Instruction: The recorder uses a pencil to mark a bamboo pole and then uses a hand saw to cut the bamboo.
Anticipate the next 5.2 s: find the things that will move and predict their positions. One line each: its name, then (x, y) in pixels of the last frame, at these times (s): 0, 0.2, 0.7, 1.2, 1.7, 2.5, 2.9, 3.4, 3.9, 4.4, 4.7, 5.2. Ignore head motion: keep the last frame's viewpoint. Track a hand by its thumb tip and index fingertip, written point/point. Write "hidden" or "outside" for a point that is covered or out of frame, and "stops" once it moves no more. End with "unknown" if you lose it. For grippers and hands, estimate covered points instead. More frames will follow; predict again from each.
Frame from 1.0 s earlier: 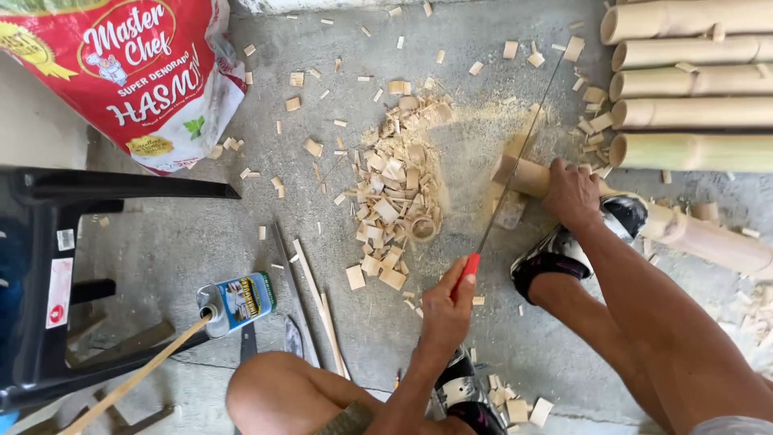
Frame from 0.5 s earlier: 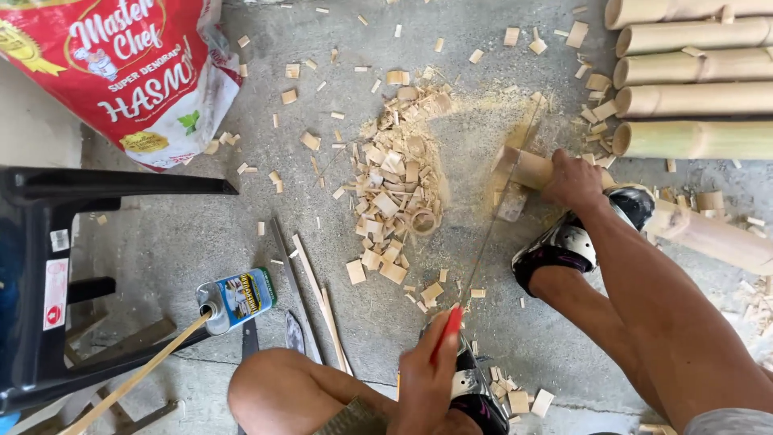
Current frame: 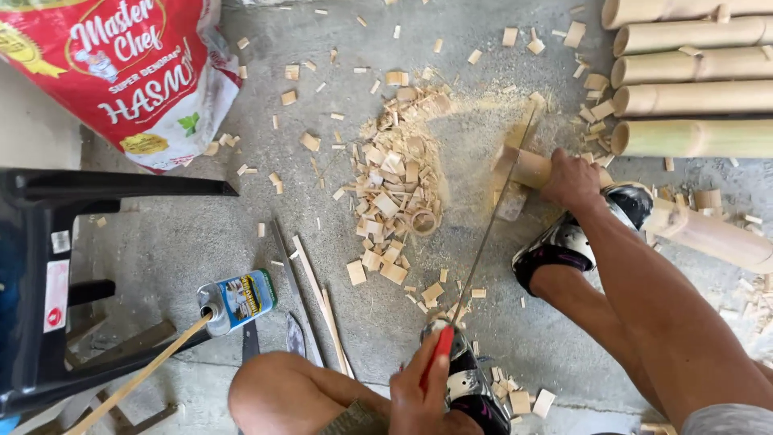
hand saw with red handle: (479, 254) (510, 172) (511, 174) (482, 242) (481, 248) (511, 173) (506, 183) (508, 176) (471, 192) (492, 215) (497, 211) (511, 194)
left hand: (445, 345)/(441, 323) (470, 275)/(469, 260) (473, 272)/(466, 254) (451, 333)/(447, 311) (448, 337)/(446, 314) (470, 277)/(464, 258) (468, 286)/(464, 268) (472, 280)/(467, 262) (424, 332)/(416, 305) (446, 324)/(443, 302) (455, 318)/(451, 297) (473, 300)/(471, 281)
right hand: (548, 194)/(557, 168) (551, 192)/(560, 166) (550, 191)/(558, 165) (543, 186)/(556, 166) (545, 191)/(557, 166) (546, 190)/(558, 163) (548, 187)/(558, 164) (545, 189)/(556, 163) (530, 199)/(558, 165) (534, 191)/(558, 168) (544, 191)/(558, 170) (546, 197)/(555, 171)

